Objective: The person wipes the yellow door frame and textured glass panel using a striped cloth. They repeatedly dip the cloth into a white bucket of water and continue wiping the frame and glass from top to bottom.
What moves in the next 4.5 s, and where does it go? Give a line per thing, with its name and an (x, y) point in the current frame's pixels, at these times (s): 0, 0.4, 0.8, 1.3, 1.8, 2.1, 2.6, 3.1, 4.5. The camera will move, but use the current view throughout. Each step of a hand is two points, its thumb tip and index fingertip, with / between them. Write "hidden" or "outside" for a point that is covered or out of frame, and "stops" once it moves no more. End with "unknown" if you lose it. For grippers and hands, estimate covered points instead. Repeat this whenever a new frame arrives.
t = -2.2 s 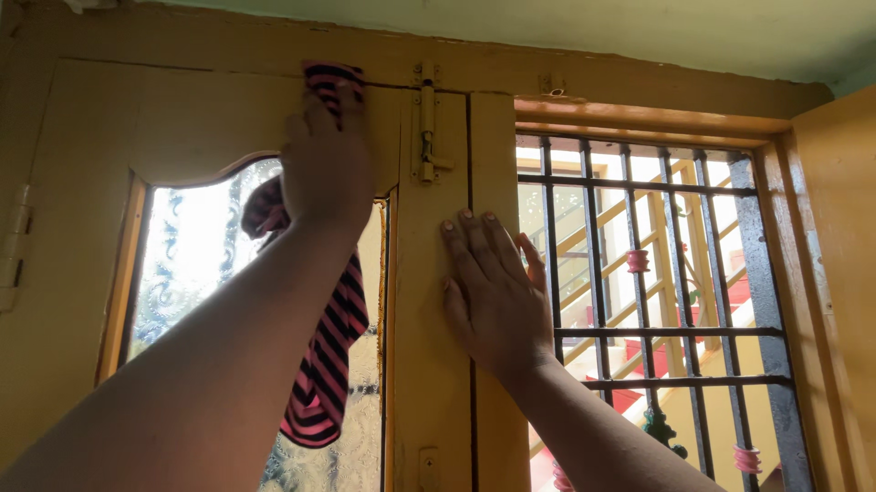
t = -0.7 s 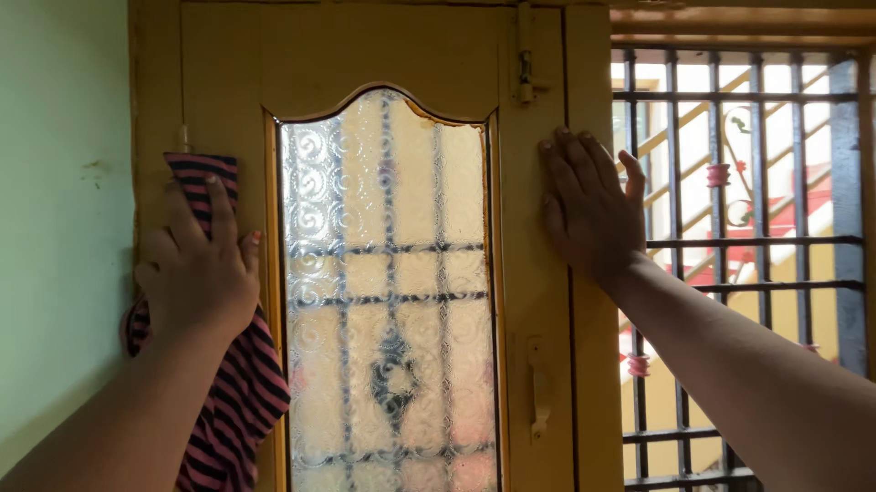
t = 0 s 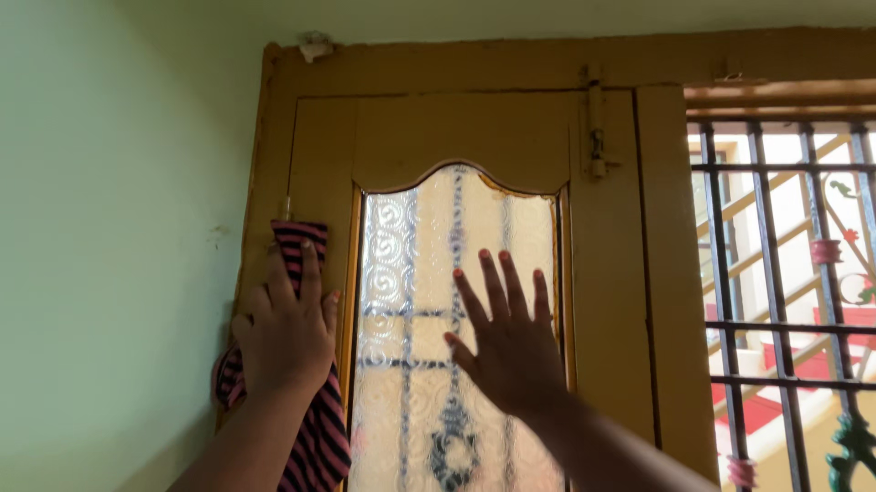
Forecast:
pink and black striped cloth: (301, 376) (294, 367) (344, 266) (345, 286) (349, 330) (349, 373) (346, 426) (336, 491) (307, 403)
left hand: (330, 296)/(304, 248) (313, 280)/(295, 232) (355, 167)/(342, 112) (362, 189)/(343, 140) (360, 227)/(340, 179) (356, 265)/(333, 216) (348, 312)/(323, 265) (329, 385)/(311, 338) (301, 298)/(291, 249)

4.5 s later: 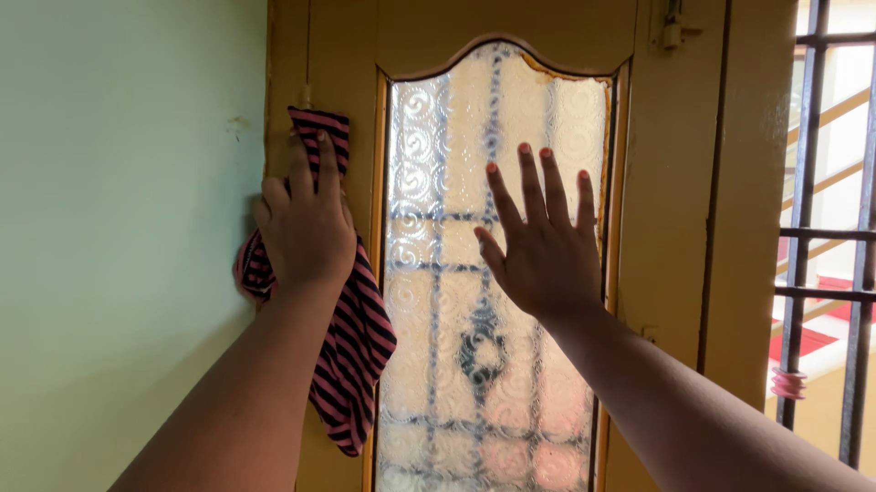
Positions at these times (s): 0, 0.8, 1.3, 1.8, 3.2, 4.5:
pink and black striped cloth: (346, 294) (383, 388) (390, 458) (385, 483) outside outside
left hand: (337, 193)/(323, 139) (348, 288)/(322, 247) (355, 362)/(325, 327) (352, 390)/(326, 354) (340, 487)/(308, 450) outside
right hand: (480, 228)/(492, 163) (478, 229)/(490, 166) (476, 231)/(488, 168) (463, 248)/(476, 185) (469, 406)/(472, 342) (469, 405)/(471, 343)

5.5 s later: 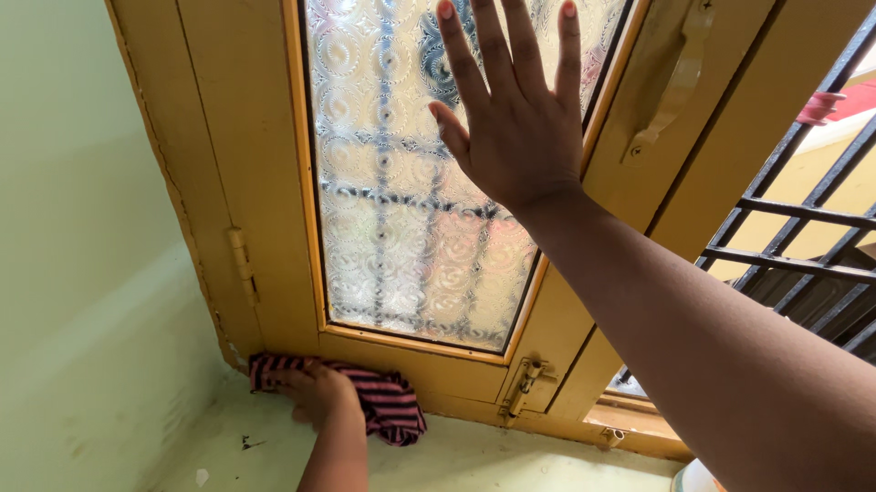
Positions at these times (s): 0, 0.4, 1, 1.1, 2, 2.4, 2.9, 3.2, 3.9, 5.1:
pink and black striped cloth: (359, 390) (370, 382) (357, 232) (351, 181) (430, 136) (441, 138) (565, 135) outside outside outside
left hand: (308, 357)/(268, 369) (313, 349)/(279, 360) (313, 189)/(247, 172) (300, 125)/(236, 91) (410, 24)/(443, 18) (427, 9)/outside (412, 13)/outside (410, 17)/outside (407, 12)/outside (417, 6)/outside
right hand: (435, 96)/(445, 3) (435, 96)/(445, 5) (431, 97)/(440, 4) (431, 102)/(439, 6) (464, 122)/(441, 40) (473, 131)/(444, 51) (601, 69)/(642, 16) unknown

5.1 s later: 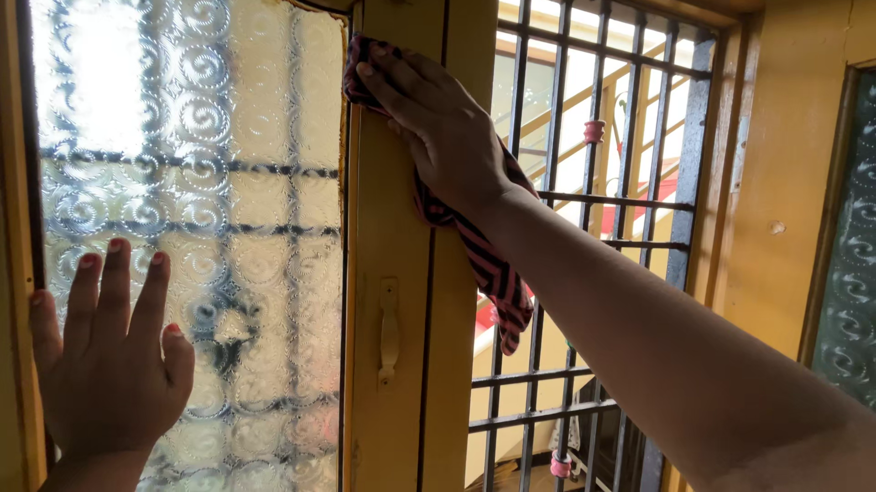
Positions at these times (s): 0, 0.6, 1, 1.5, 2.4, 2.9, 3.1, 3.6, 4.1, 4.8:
pink and black striped cloth: (458, 212) (443, 294) (437, 334) (435, 356) (437, 364) (422, 438) (430, 487) (431, 370) outside (412, 478)
left hand: (170, 327)/(157, 259) (167, 326)/(158, 260) (168, 329)/(157, 260) (172, 328)/(160, 260) (330, 392)/(310, 334) stops
right hand: (392, 116)/(362, 70) (384, 209)/(355, 176) (389, 264)/(354, 234) (389, 291)/(355, 265) (392, 298)/(364, 272) (410, 376)/(379, 349) (412, 434)/(380, 412) (446, 278)/(420, 226) (437, 481)/(414, 426) (379, 423)/(354, 380)

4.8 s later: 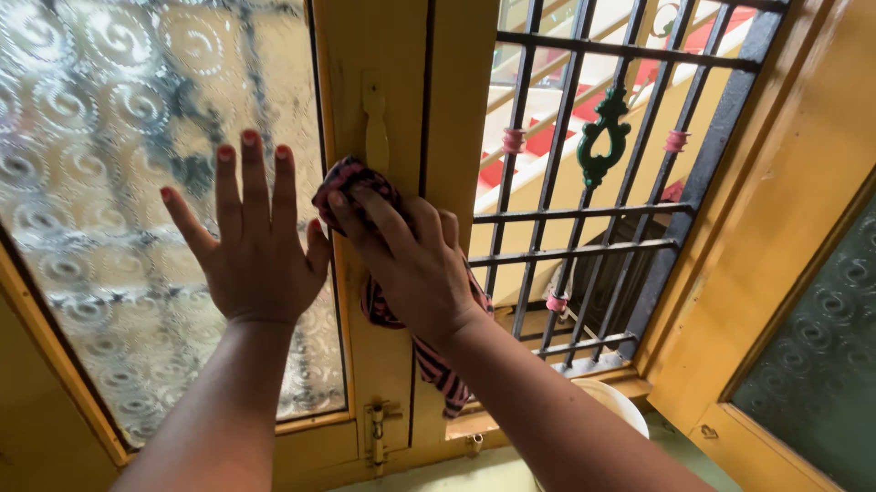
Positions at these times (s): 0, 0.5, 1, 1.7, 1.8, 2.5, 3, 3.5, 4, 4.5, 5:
pink and black striped cloth: (404, 294) (407, 316) (415, 363) (412, 368) (416, 376) (433, 460) (435, 461) (433, 454) (362, 458) (378, 453) outside
left hand: (310, 214)/(282, 146) (316, 211)/(286, 145) (315, 212)/(284, 145) (317, 410)/(295, 317) (295, 399)/(294, 316) (295, 394)/(296, 313) (286, 389)/(298, 312) (270, 386)/(299, 312) (276, 396)/(301, 318) (276, 395)/(302, 323) (297, 311)/(297, 264)
right hand: (368, 242)/(335, 193) (386, 282)/(351, 250) (388, 339)/(353, 319) (386, 344)/(353, 324) (388, 362)/(353, 345) (403, 469)/(360, 464) (418, 467)/(380, 464) (425, 473)/(389, 461) outside (383, 462)/(363, 430) outside

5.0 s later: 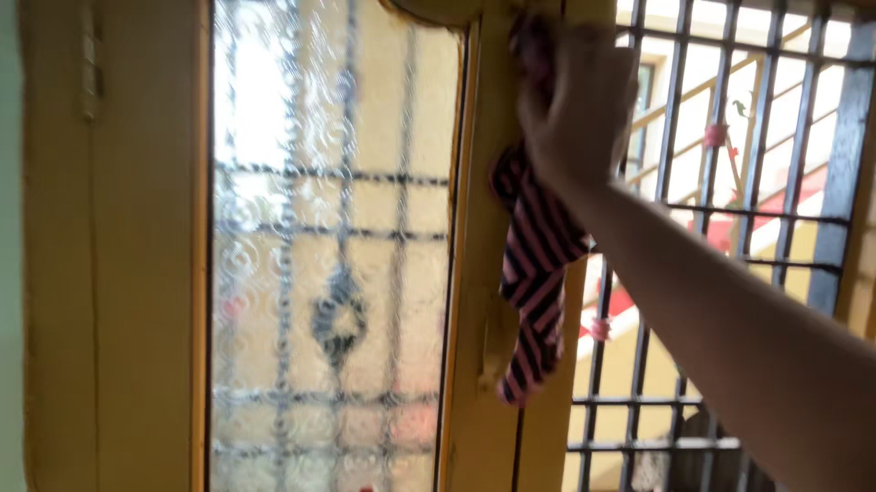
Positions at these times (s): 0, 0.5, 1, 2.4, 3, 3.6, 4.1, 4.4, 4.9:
pink and black striped cloth: (537, 225) (536, 221) (530, 218) (502, 150) (576, 165) (545, 262) (533, 388) (529, 417) (515, 418)
left hand: (393, 480)/(402, 431) (397, 403)/(382, 350) (382, 233)/(351, 170) (365, 235)/(342, 173) (365, 234)/(344, 174) (368, 233)/(346, 172) (370, 235)/(346, 172) (370, 234)/(347, 171) (387, 462)/(361, 340)
right hand: (535, 83)/(568, 27) (505, 85)/(531, 25) (517, 92)/(515, 31) (417, 36)/(374, 19) (486, 58)/(443, 40) (496, 135)/(447, 101) (463, 279)/(453, 257) (469, 304)/(440, 271) (467, 304)/(431, 265)

